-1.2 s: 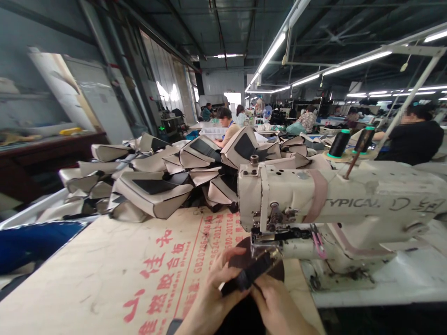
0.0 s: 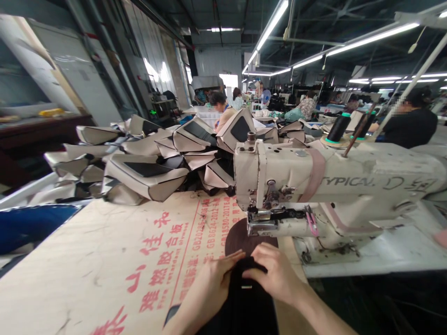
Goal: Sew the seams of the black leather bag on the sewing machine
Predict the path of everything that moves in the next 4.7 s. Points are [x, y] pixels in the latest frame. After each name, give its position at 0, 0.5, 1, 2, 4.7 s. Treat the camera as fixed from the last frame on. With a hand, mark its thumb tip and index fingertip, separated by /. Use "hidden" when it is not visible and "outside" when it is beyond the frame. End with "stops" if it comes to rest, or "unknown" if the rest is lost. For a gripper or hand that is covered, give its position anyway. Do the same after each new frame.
black and beige leather bag: [239, 300] [238, 274] [241, 277] [242, 289] [186, 252]
left hand: [227, 273]/[247, 257] [243, 276]/[249, 270] [249, 251]/[238, 266] [236, 263]/[250, 251] [250, 229]/[239, 236]
right hand: [244, 272]/[253, 272] [246, 276]/[252, 272] [247, 274]/[259, 276] [256, 253]/[253, 253] [251, 225]/[244, 231]

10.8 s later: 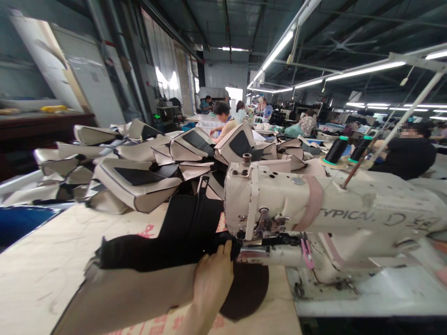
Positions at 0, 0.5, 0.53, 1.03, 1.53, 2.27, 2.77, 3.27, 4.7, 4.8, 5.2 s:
black and beige leather bag: [164, 265] [160, 263] [157, 267] [106, 307] [104, 304] [148, 236] outside outside outside outside outside
left hand: [226, 258]/[229, 243] [222, 253]/[228, 238] [219, 250]/[225, 235] [158, 312]/[175, 279] [160, 289]/[177, 261] [189, 250]/[209, 229] unknown

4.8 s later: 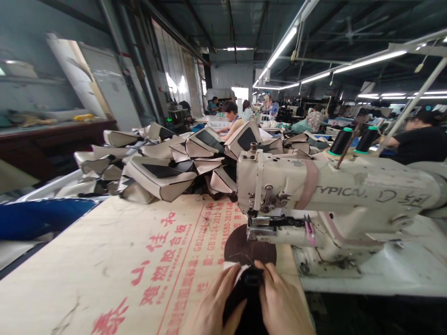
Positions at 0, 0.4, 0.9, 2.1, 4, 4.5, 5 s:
black and beige leather bag: [243, 302] [246, 313] [245, 294] [245, 292] [220, 250] [221, 243] [197, 253]
left hand: [238, 298]/[241, 268] [235, 277]/[246, 256] [246, 257]/[247, 256] [240, 268]/[246, 268] unknown
right hand: [271, 284]/[258, 262] [259, 276]/[249, 261] [262, 263]/[252, 258] [266, 267]/[252, 261] [247, 230]/[242, 237] [247, 226]/[242, 229] [247, 231]/[241, 238]

